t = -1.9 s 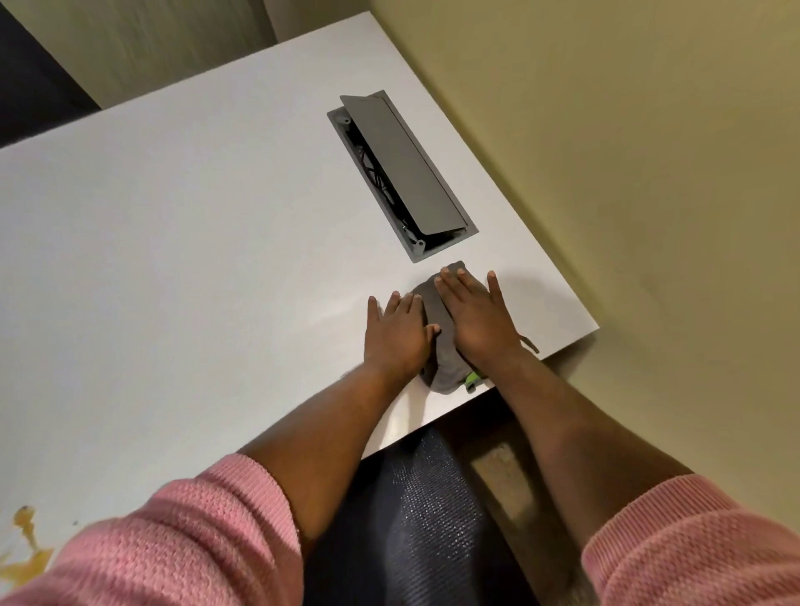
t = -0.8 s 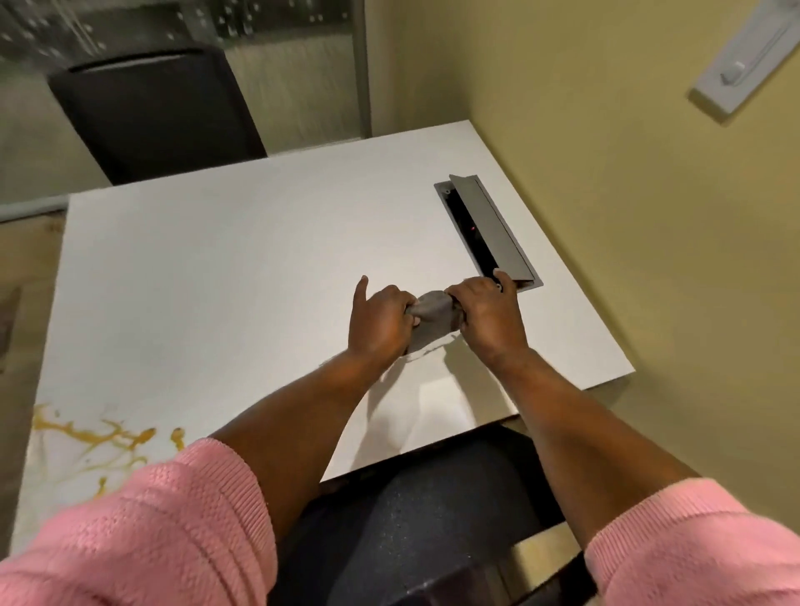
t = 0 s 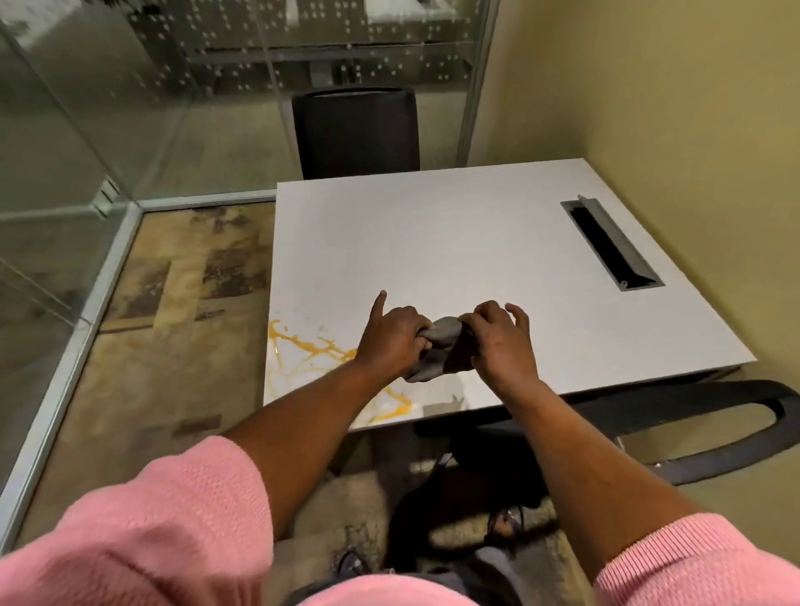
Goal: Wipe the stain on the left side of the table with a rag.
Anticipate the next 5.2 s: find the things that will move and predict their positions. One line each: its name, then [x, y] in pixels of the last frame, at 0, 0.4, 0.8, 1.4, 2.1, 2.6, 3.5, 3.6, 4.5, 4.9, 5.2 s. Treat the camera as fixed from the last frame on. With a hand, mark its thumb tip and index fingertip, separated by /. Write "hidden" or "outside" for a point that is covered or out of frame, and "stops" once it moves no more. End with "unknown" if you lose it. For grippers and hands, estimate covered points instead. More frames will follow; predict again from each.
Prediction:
gray and green rag: [442, 346] [403, 404] [409, 390] [402, 387] [386, 389] [411, 394] [356, 405] [355, 405] [336, 419] [303, 421] [311, 425]
left hand: [424, 335]/[431, 331] [389, 399]/[392, 390] [390, 379]/[394, 374] [388, 405]/[380, 381] [404, 380]/[382, 357] [441, 400]/[428, 372] [382, 404]/[363, 379] [383, 402]/[364, 380] [356, 412]/[334, 392] [321, 408]/[298, 393] [333, 417]/[307, 401]
right hand: [479, 352]/[466, 327] [437, 407]/[425, 387] [439, 389]/[426, 374] [393, 404]/[397, 377] [433, 365]/[433, 344] [436, 363]/[433, 339] [397, 351]/[394, 334] [392, 354]/[390, 337] [370, 374]/[370, 351] [372, 376]/[373, 352] [342, 389]/[336, 367]

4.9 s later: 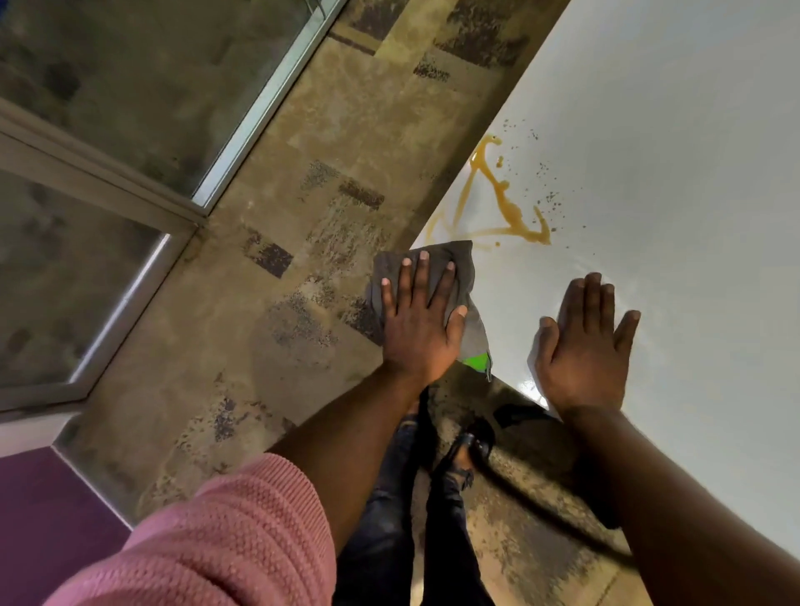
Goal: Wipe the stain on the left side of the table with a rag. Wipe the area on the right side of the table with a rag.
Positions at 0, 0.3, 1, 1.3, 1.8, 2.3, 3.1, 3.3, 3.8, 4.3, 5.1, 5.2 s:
gray and green rag: [429, 306] [434, 318] [420, 296] [426, 280] [429, 274] [441, 255] [510, 169] [512, 163] [452, 265] [497, 307] [554, 278] [552, 267]
left hand: [459, 308]/[444, 266] [465, 330]/[449, 285] [449, 305]/[440, 261] [451, 277]/[448, 234] [462, 277]/[462, 232] [468, 256]/[475, 211] [531, 162]/[537, 119] [536, 158]/[542, 114] [488, 279]/[496, 232] [540, 319]/[559, 273] [471, 240]/[466, 201] [472, 240]/[467, 200]
right hand: [557, 322]/[587, 286] [503, 309]/[517, 269] [489, 310]/[500, 270] [485, 309]/[496, 269] [487, 305]/[507, 265] [487, 302]/[517, 263] [489, 308]/[520, 267] [488, 309]/[520, 268] [495, 306]/[521, 267] [547, 328]/[584, 299] [527, 261]/[587, 236] [513, 257]/[569, 227]

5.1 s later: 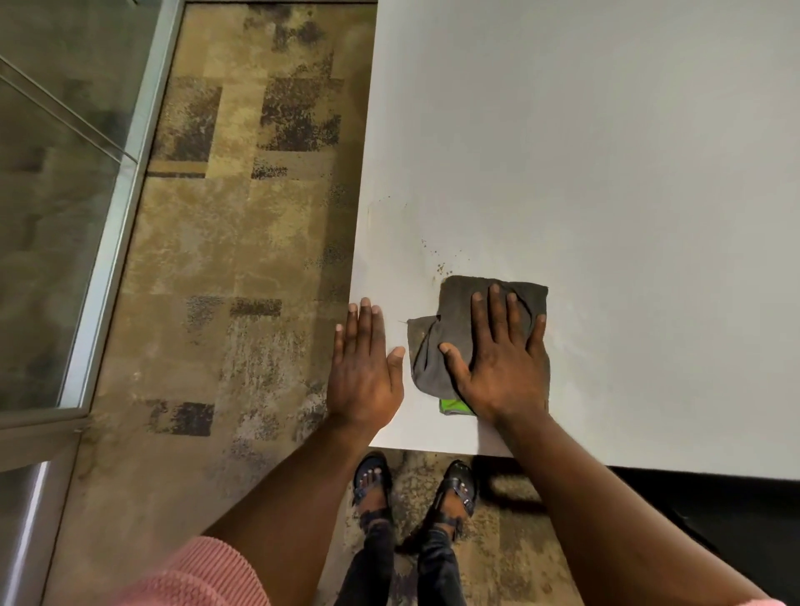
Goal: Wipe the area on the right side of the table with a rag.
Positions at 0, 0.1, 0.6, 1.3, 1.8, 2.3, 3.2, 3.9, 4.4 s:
gray and green rag: [482, 344] [476, 336] [458, 303] [443, 278] [444, 270] [424, 263] [382, 260] [381, 286] [389, 236]
left hand: [395, 345]/[370, 311] [396, 345]/[371, 310] [392, 347]/[367, 312] [390, 351]/[367, 313] [395, 351]/[371, 314] [390, 345]/[364, 309] [367, 357]/[339, 312] [394, 268]/[351, 241] [400, 193]/[375, 157]
right hand: [452, 340]/[487, 294] [439, 344]/[470, 294] [426, 306]/[454, 259] [408, 268]/[432, 231] [406, 266]/[429, 220] [390, 266]/[412, 219] [334, 272]/[346, 251] [438, 299]/[442, 258] [437, 295]/[445, 257]

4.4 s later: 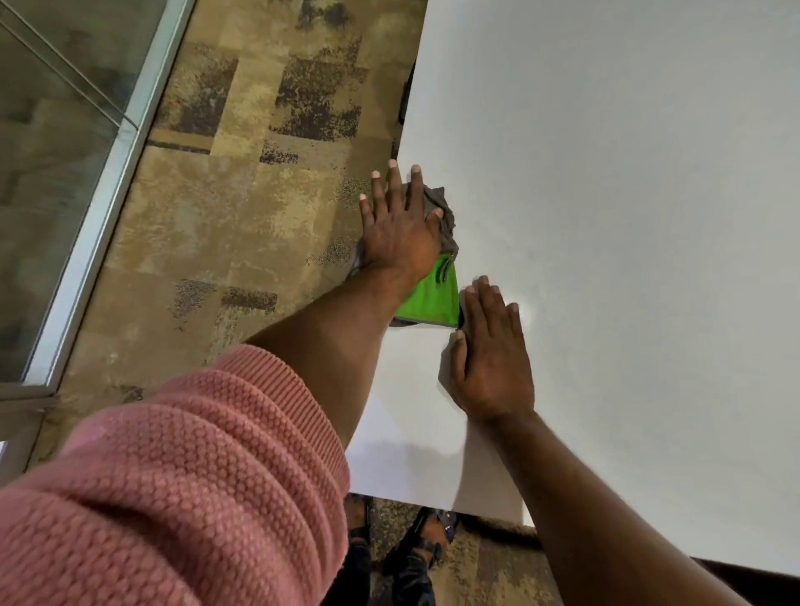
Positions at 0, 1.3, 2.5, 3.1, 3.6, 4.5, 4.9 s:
gray and green rag: [415, 257] [385, 363] [382, 470] [454, 522] [528, 511] [515, 499] [607, 443]
left hand: [434, 211]/[411, 167] [394, 343]/[363, 308] [412, 494]/[430, 450] [452, 489]/[482, 441] [439, 377]/[440, 334] [527, 472]/[527, 448] [574, 436]/[610, 416]
right hand: [465, 334]/[477, 291] [457, 342]/[470, 296] [496, 424]/[507, 375] [498, 500]/[533, 460] [497, 484]/[550, 454] [551, 494]/[560, 477] [631, 475]/[638, 445]

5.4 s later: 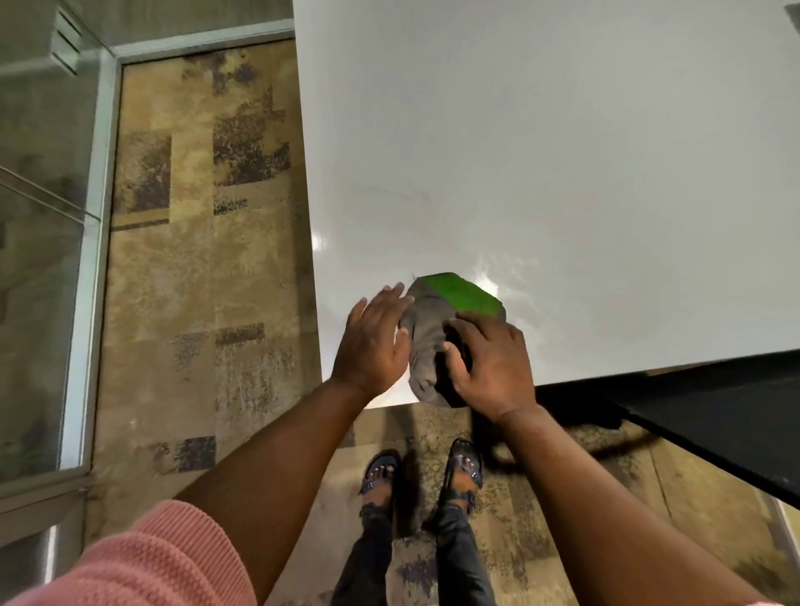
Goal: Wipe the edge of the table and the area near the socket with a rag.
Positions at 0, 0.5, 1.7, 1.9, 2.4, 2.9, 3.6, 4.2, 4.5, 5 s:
gray and green rag: [452, 332] [469, 289] [343, 197] [386, 210] [435, 338] [436, 365] [485, 398] [608, 388] outside outside
left hand: [399, 334]/[407, 302] [375, 277]/[355, 244] [370, 280]/[364, 262] [371, 282]/[373, 269] [385, 311]/[387, 278] [423, 385]/[418, 337] [462, 393]/[462, 381] [581, 372]/[588, 349] [783, 339]/outside outside
right hand: [448, 345]/[453, 328] [433, 278]/[462, 246] [315, 200]/[316, 171] [363, 214]/[367, 183] [395, 344]/[404, 301] [451, 398]/[451, 350] [513, 422]/[503, 413] [677, 420]/[666, 380] outside outside

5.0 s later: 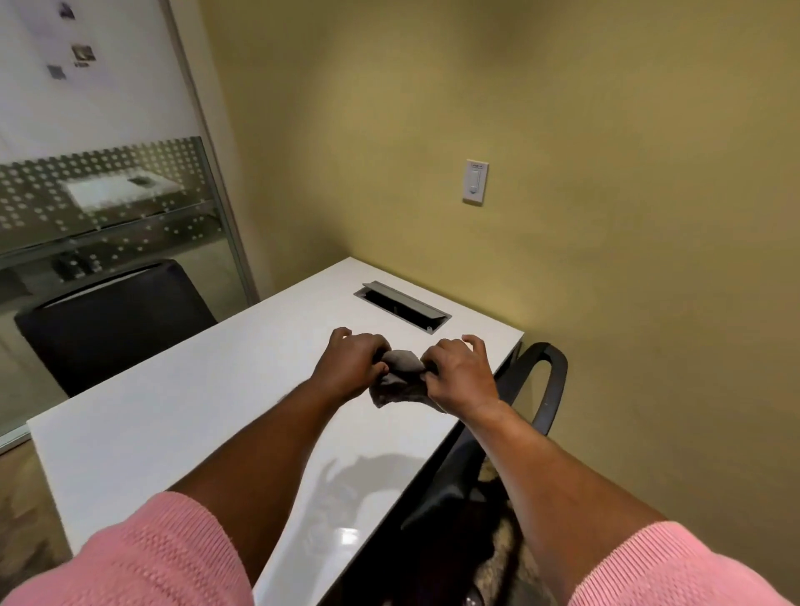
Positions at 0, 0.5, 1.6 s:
gray and green rag: [402, 377] [455, 332] [468, 346]
left hand: [380, 361]/[384, 353] [438, 324]/[444, 322] [456, 339]/[457, 328]
right hand: [426, 370]/[424, 363] [474, 337]/[472, 335] [480, 341]/[477, 340]

